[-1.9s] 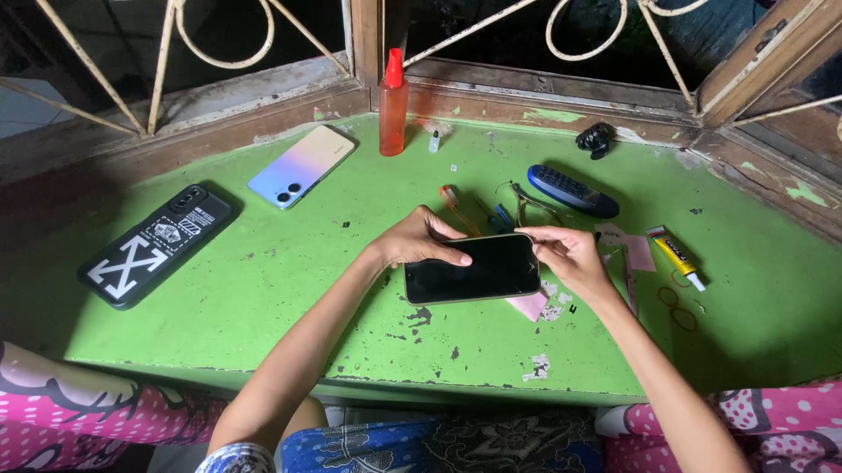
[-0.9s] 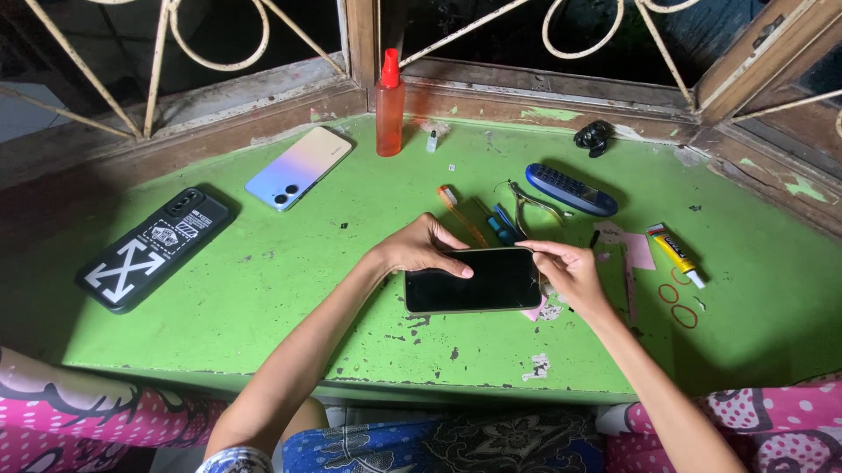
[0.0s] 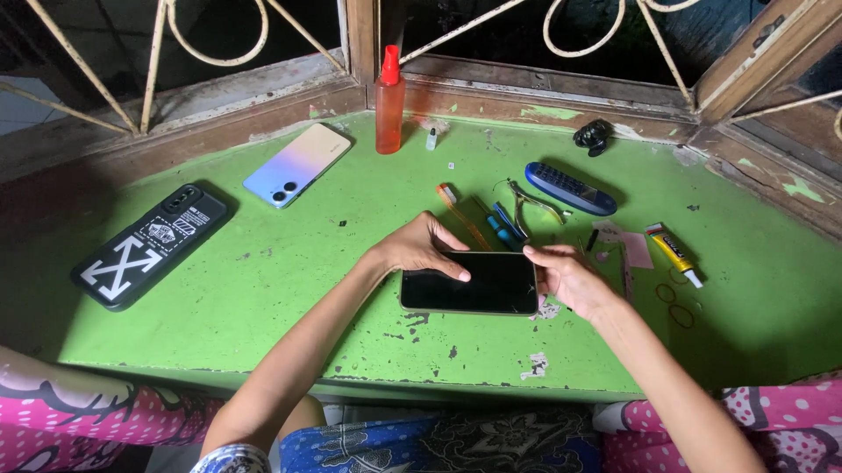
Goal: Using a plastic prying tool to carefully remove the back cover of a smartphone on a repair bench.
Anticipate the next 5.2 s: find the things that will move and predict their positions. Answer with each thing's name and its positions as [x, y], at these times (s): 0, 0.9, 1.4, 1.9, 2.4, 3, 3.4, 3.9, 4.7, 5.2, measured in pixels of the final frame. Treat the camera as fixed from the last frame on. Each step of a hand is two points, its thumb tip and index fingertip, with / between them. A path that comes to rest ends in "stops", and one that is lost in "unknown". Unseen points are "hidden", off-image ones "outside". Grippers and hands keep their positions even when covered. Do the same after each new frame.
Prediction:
smartphone with olive green cover: [470, 282] [479, 235] [472, 237] [469, 240] [463, 236] [474, 247] [471, 245] [468, 248] [464, 254] [465, 233]
left hand: [471, 281]/[471, 252] [473, 226]/[488, 244] [452, 259]/[494, 241] [412, 266]/[487, 242] [454, 228]/[488, 239] [467, 219]/[496, 250] [468, 222]/[490, 247] [471, 222]/[494, 246] [475, 240]/[484, 239] [456, 222]/[493, 240]
right hand: [527, 255]/[521, 264] [522, 225]/[535, 208] [514, 224]/[541, 219] [512, 226]/[541, 225] [506, 231]/[529, 213] [503, 236]/[524, 203] [506, 227]/[524, 203] [495, 246]/[496, 224] [491, 242]/[493, 228] [493, 226]/[522, 195]

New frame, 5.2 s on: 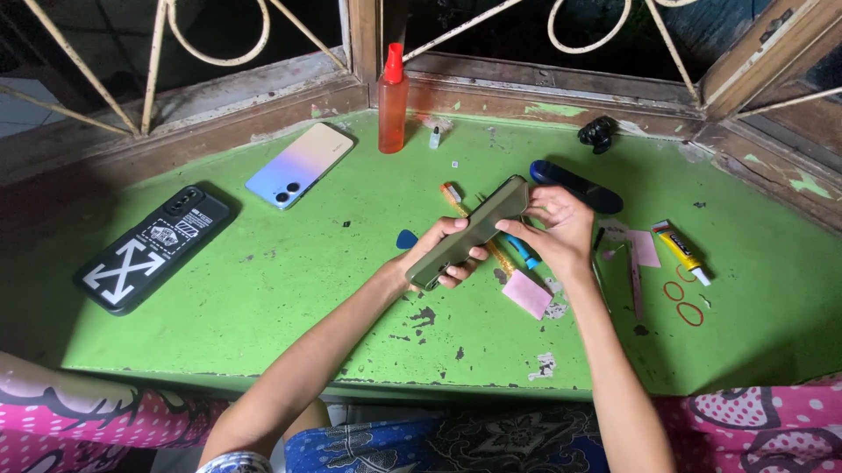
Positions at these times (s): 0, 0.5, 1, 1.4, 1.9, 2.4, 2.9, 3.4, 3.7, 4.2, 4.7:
smartphone with olive green cover: [470, 233] [466, 235] [462, 225] [468, 228] [478, 224] [476, 234] [475, 234] [473, 233] [474, 233] [486, 227] [489, 225]
left hand: [461, 221]/[497, 239] [456, 221]/[496, 238] [449, 210]/[492, 227] [461, 207]/[497, 227] [480, 209]/[488, 209] [492, 218]/[485, 219] [488, 220]/[482, 222] [494, 227]/[469, 215] [496, 229]/[466, 212] [447, 179]/[465, 183] [444, 205]/[507, 239]
right hand: [498, 225]/[527, 193] [501, 226]/[533, 202] [488, 227]/[503, 212] [488, 223]/[509, 200] [447, 279]/[438, 277] [458, 294]/[453, 290] [462, 299]/[458, 293] [464, 302]/[458, 294] [466, 301]/[463, 294] [493, 275]/[485, 275] [543, 205]/[553, 186]

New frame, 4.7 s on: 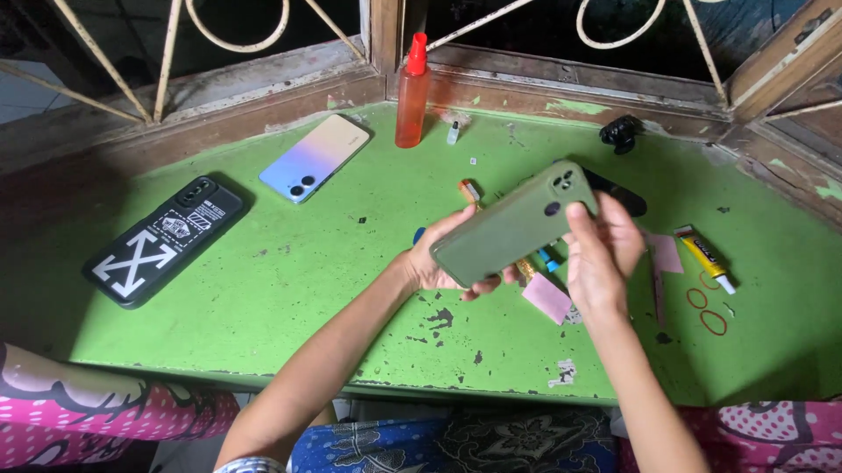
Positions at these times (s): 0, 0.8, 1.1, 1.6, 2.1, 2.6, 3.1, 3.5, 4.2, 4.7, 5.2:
smartphone with olive green cover: [513, 225] [503, 227] [502, 227] [498, 226] [500, 225] [500, 227] [500, 229] [504, 239] [500, 246] [494, 231] [505, 225]
left hand: [467, 202]/[530, 240] [491, 208]/[503, 243] [492, 211]/[501, 240] [485, 205]/[505, 247] [485, 204]/[505, 248] [488, 206]/[506, 247] [486, 203]/[505, 245] [494, 216]/[517, 243] [496, 221]/[525, 252] [498, 224]/[505, 205] [522, 248]/[496, 184]
right hand: [572, 206]/[582, 186] [541, 210]/[558, 182] [542, 211]/[561, 185] [550, 203]/[563, 208] [554, 202]/[563, 181] [560, 205]/[565, 186] [560, 205]/[568, 188] [564, 207]/[571, 190] [560, 212]/[565, 196] [550, 209]/[546, 210] [545, 201]/[547, 202]

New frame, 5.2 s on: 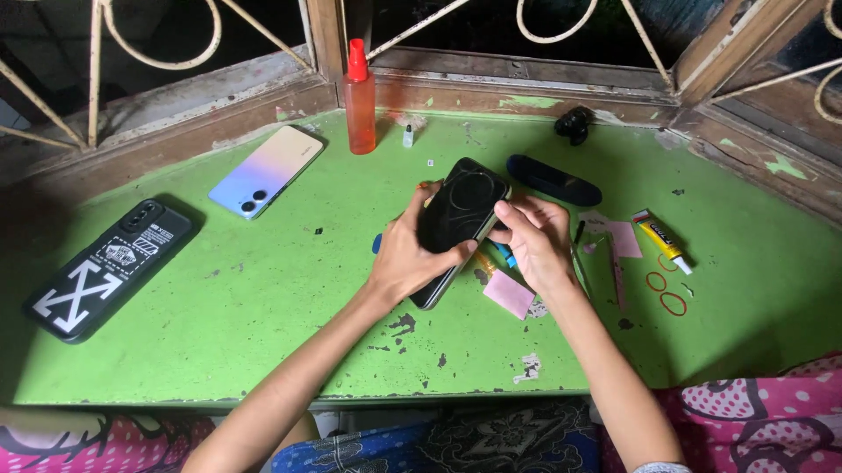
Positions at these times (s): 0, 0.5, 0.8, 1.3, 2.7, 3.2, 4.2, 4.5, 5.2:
smartphone with olive green cover: [457, 229] [456, 233] [458, 233] [460, 236] [444, 253] [445, 259] [449, 263] [453, 265] [449, 274]
left hand: [472, 251]/[445, 189] [473, 254]/[445, 199] [473, 254]/[444, 195] [477, 253]/[451, 195] [436, 224]/[477, 265] [438, 231]/[476, 271] [454, 244]/[464, 265] [456, 253]/[468, 261] [453, 247]/[478, 285]
right hand: [494, 201]/[496, 202] [498, 204]/[498, 209] [499, 208]/[498, 211] [499, 212]/[497, 212] [489, 229]/[503, 197] [494, 240]/[503, 211] [501, 241]/[506, 224] [506, 243]/[509, 228] [497, 248]/[511, 230]

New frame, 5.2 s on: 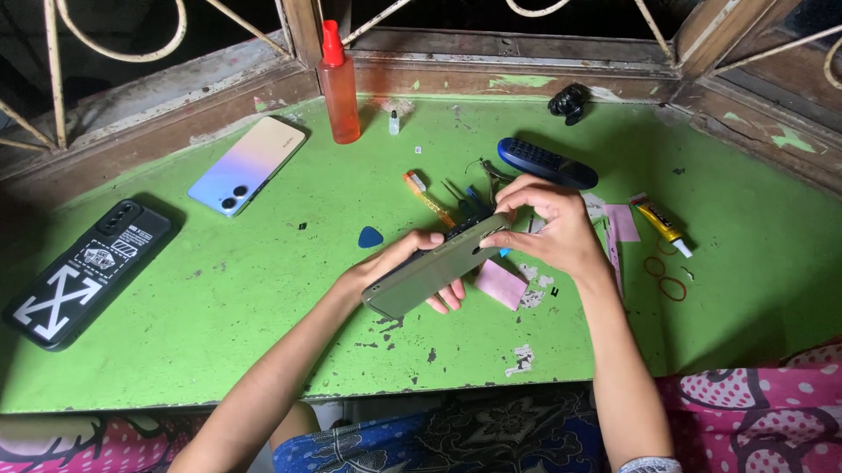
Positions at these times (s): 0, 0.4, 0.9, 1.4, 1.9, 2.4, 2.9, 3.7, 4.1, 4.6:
smartphone with olive green cover: [437, 267] [440, 274] [439, 284] [440, 292] [437, 290] [440, 294] [447, 286] [420, 222] [414, 221] [424, 224]
left hand: [440, 239]/[468, 277] [430, 236]/[484, 291] [435, 254]/[482, 291] [426, 250]/[495, 301] [431, 239]/[489, 296] [438, 243]/[488, 303] [457, 243]/[483, 279] [407, 199]/[404, 179] [398, 195]/[404, 186] [409, 193]/[418, 194]
right hand: [485, 239]/[499, 219] [488, 252]/[490, 214] [488, 256]/[492, 220] [487, 268]/[482, 219] [495, 256]/[482, 208] [490, 254]/[479, 221] [468, 303]/[467, 231] [428, 300]/[433, 237] [433, 287]/[457, 239] [433, 302]/[454, 261]

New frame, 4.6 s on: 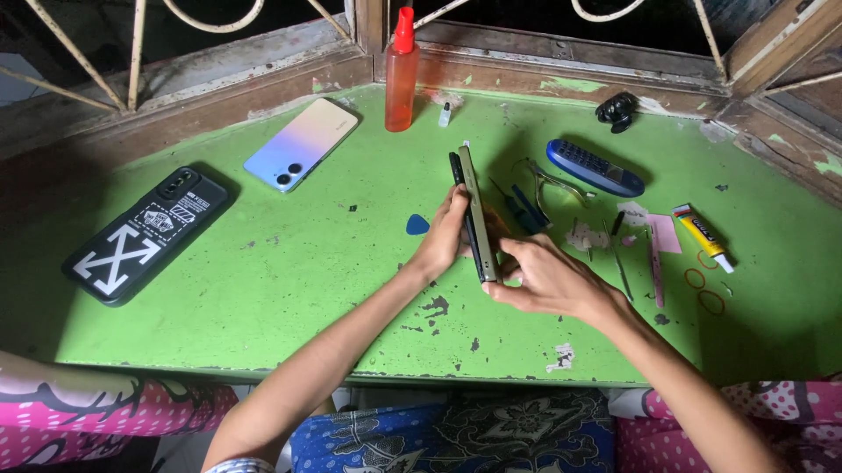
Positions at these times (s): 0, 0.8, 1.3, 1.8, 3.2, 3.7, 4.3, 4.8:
smartphone with olive green cover: [474, 215] [473, 206] [467, 205] [437, 194] [403, 161] [426, 165] [435, 170] [434, 173]
blue plastic prying pick: [417, 226] [417, 226] [417, 226] hidden [419, 228] [493, 165] [476, 187] [475, 191]
left hand: [467, 183]/[467, 185] [440, 176]/[495, 183] [432, 176]/[492, 187] [394, 169]/[461, 166] [383, 141]/[374, 149] [428, 149]/[398, 155] [466, 174]/[427, 158] [464, 188]/[421, 157]
right hand: [478, 292]/[496, 255] [466, 284]/[485, 221] [512, 278]/[505, 202] [594, 241]/[583, 226] [418, 243]/[417, 227] [499, 171]/[496, 161] [484, 193]/[476, 198] [479, 197]/[477, 208]

